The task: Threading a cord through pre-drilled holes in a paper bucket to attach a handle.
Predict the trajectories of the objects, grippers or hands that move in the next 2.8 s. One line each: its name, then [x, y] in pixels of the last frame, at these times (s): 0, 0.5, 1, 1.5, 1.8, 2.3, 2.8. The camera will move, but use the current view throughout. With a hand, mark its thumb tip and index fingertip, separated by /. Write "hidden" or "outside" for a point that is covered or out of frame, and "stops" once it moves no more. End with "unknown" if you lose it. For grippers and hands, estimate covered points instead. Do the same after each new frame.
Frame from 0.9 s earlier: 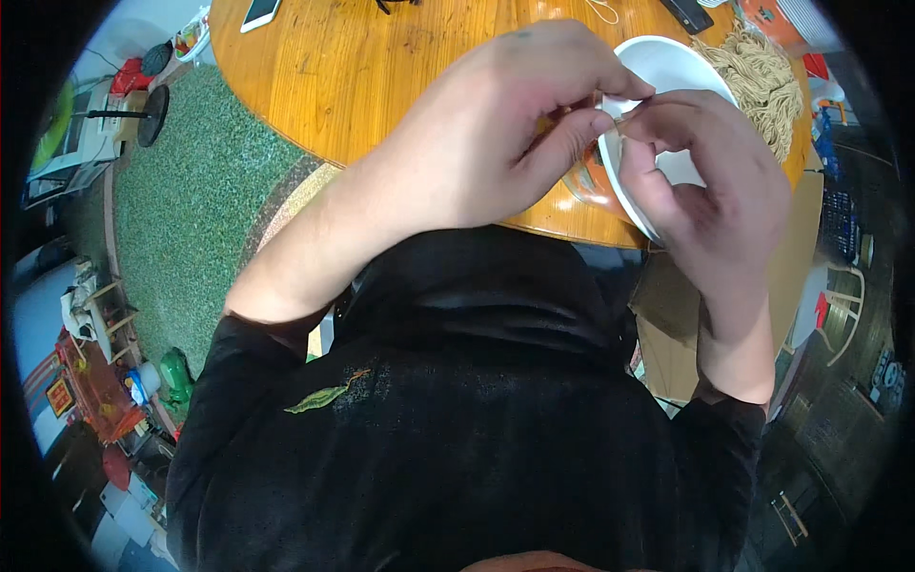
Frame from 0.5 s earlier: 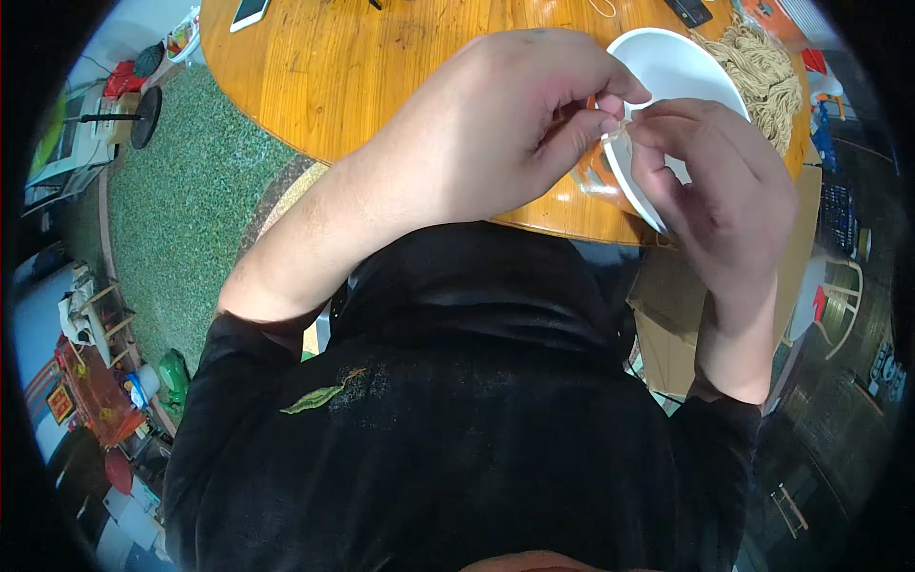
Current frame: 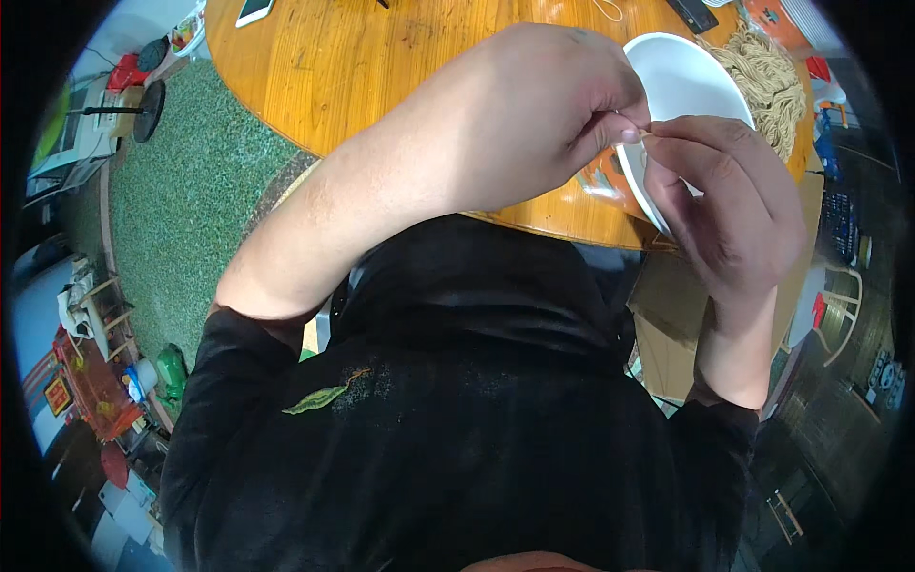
orange paper bucket with white interior: [661, 126] [671, 133] [665, 143] [690, 159] [686, 168] [666, 189] [566, 98]
beige cord: [642, 133] [632, 143] [622, 146] [635, 165] [625, 219] [669, 204] [627, 101]
left hand: [629, 129]/[622, 117] [575, 123]/[585, 108] [545, 154]/[560, 125] [586, 178]/[606, 150] [579, 170]/[578, 151] [572, 157]/[574, 143] [472, 13]/[470, 4]
right hand: [656, 158]/[667, 144] [664, 165]/[673, 156] [665, 164]/[671, 158] [635, 185]/[622, 157] [616, 271]/[613, 177] [762, 249]/[756, 185] [732, 224]/[721, 161]

